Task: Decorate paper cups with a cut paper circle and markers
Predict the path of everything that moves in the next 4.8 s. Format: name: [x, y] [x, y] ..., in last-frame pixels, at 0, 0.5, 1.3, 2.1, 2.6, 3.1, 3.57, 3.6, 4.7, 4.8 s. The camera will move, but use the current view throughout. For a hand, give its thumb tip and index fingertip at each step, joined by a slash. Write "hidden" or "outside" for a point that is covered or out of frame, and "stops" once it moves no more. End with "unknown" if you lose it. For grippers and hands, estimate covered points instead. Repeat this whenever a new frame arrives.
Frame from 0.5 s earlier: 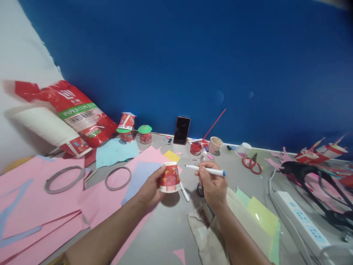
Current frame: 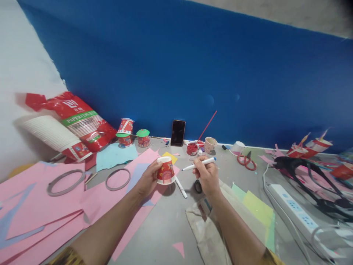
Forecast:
red patterned paper cup: [165, 171] [162, 167] [165, 168] [172, 168] [173, 167] [162, 157] stops
white marker with blue end: [199, 164] [194, 160] [185, 167] [186, 164] [190, 163] [186, 152] [218, 154] [218, 154] [209, 159] [209, 159]
left hand: [165, 162]/[168, 160] [159, 157]/[163, 159] [159, 162]/[168, 159] [172, 181]/[168, 155] [171, 180]/[168, 155] [167, 163]/[156, 148] [172, 161]/[159, 149] [173, 161]/[160, 149] [168, 161]/[158, 150] [168, 162]/[158, 150]
right hand: [194, 158]/[195, 166] [189, 160]/[189, 161] [178, 177]/[178, 168] [182, 174]/[179, 169] [187, 172]/[182, 168] [177, 179]/[178, 161] [217, 164]/[212, 162] [217, 165]/[211, 163] [209, 171]/[206, 164] [209, 171]/[206, 165]

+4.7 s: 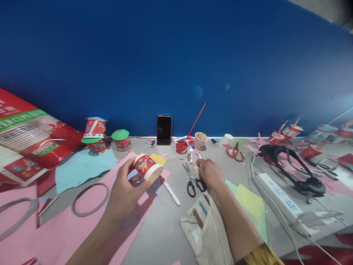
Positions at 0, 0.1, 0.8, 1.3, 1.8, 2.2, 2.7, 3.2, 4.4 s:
red patterned paper cup: [148, 168] [148, 167] [158, 174] [164, 172] [157, 170] [153, 169] [153, 173] [151, 171] [155, 175]
white marker with blue end: [200, 158] [200, 158] [198, 166] stops
white marker with red tip: [171, 192] [171, 192] [171, 192] [171, 192] [171, 192] [171, 192] [171, 192] [171, 192] [195, 177]
left hand: [154, 170]/[140, 157] [155, 171]/[140, 157] [157, 185]/[152, 161] [166, 188]/[153, 159] [156, 184]/[147, 156] [155, 184]/[146, 154] [155, 183]/[147, 157] [150, 187]/[147, 155] [158, 184]/[152, 157]
right hand: [201, 169]/[197, 162] [201, 169]/[196, 163] [175, 180]/[175, 178] [174, 178]/[174, 189] [169, 183]/[168, 189] [197, 162]/[197, 167] [199, 166]/[203, 165] [201, 162]/[202, 165] [195, 177]/[188, 177]

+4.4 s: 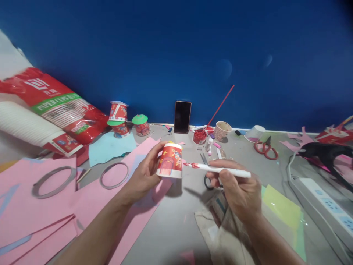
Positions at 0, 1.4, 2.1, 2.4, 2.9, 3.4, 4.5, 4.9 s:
red patterned paper cup: [170, 161] [175, 167] stops
white marker with red tip: [217, 169] [215, 177] [216, 179] [213, 183] [214, 182] [214, 183] [217, 181] [217, 180]
left hand: [173, 170]/[168, 142] [177, 176]/[176, 148] stops
right hand: [217, 170]/[208, 168] [207, 175]/[204, 176] [208, 177]/[205, 178] [208, 180]/[204, 184] [207, 180]/[204, 185] [208, 179]/[204, 186] [210, 179]/[206, 185] [211, 176]/[207, 182]

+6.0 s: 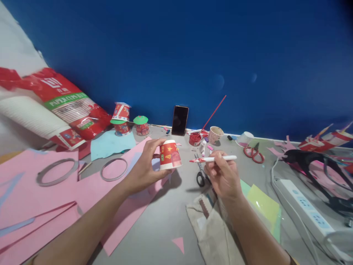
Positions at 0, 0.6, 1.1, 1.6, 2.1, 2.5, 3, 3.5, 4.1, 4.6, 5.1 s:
red patterned paper cup: [170, 155] [167, 159] [169, 160] [175, 166] [174, 170] [172, 173] [169, 167] stops
white marker with red tip: [213, 159] [208, 160] [196, 161] [194, 161] [190, 163] [189, 164] [205, 168] [202, 168] [207, 164] [204, 167] [204, 169]
left hand: [170, 168]/[168, 142] [164, 171]/[165, 144] [170, 174]/[168, 146] [177, 178]/[175, 149] [173, 187]/[175, 150] [168, 187]/[175, 158] [167, 179]/[171, 154] [171, 176]/[173, 156] stops
right hand: [215, 153]/[212, 160] [209, 155]/[205, 158] [181, 181]/[189, 152] [177, 186]/[187, 152] [176, 189]/[182, 155] [176, 193]/[180, 156] [198, 167]/[192, 163] [193, 168]/[192, 165] [197, 163]/[197, 163] [194, 167]/[193, 167] [194, 168]/[193, 172]

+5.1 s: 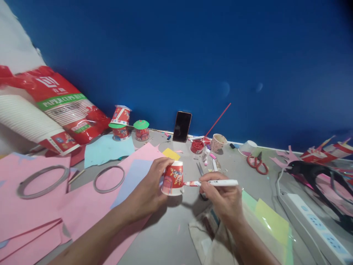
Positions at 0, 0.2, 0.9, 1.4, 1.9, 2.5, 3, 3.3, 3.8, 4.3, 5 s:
red patterned paper cup: [174, 178] [173, 178] [176, 181] [176, 186] [175, 186] [178, 189] stops
white marker with red tip: [211, 183] [210, 184] [221, 183] [220, 187] [215, 190] stops
left hand: [174, 187]/[177, 163] [174, 187]/[177, 163] [172, 191]/[178, 164] [172, 197]/[181, 170] [172, 196]/[181, 170] [169, 198]/[182, 171] [169, 198]/[183, 173] [171, 199]/[183, 173] stops
right hand: [201, 181]/[199, 184] [200, 182]/[197, 186] [206, 181]/[207, 181] [206, 182]/[206, 184] [202, 185]/[200, 188] [201, 185]/[198, 191] stops

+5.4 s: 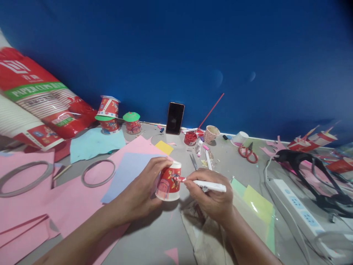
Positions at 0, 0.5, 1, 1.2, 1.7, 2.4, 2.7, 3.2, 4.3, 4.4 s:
white marker with red tip: [202, 184] [207, 181] [207, 181] [210, 180] [215, 178] [214, 178] [213, 180] [212, 182] [207, 186] [208, 185]
right hand: [187, 178]/[185, 186] [194, 174]/[191, 181] [194, 174]/[191, 180] [197, 172]/[193, 180] [202, 171]/[199, 178] [202, 170]/[199, 178] [201, 172]/[197, 180] [199, 174]/[196, 185] [191, 178]/[189, 186] [194, 176]/[191, 185]

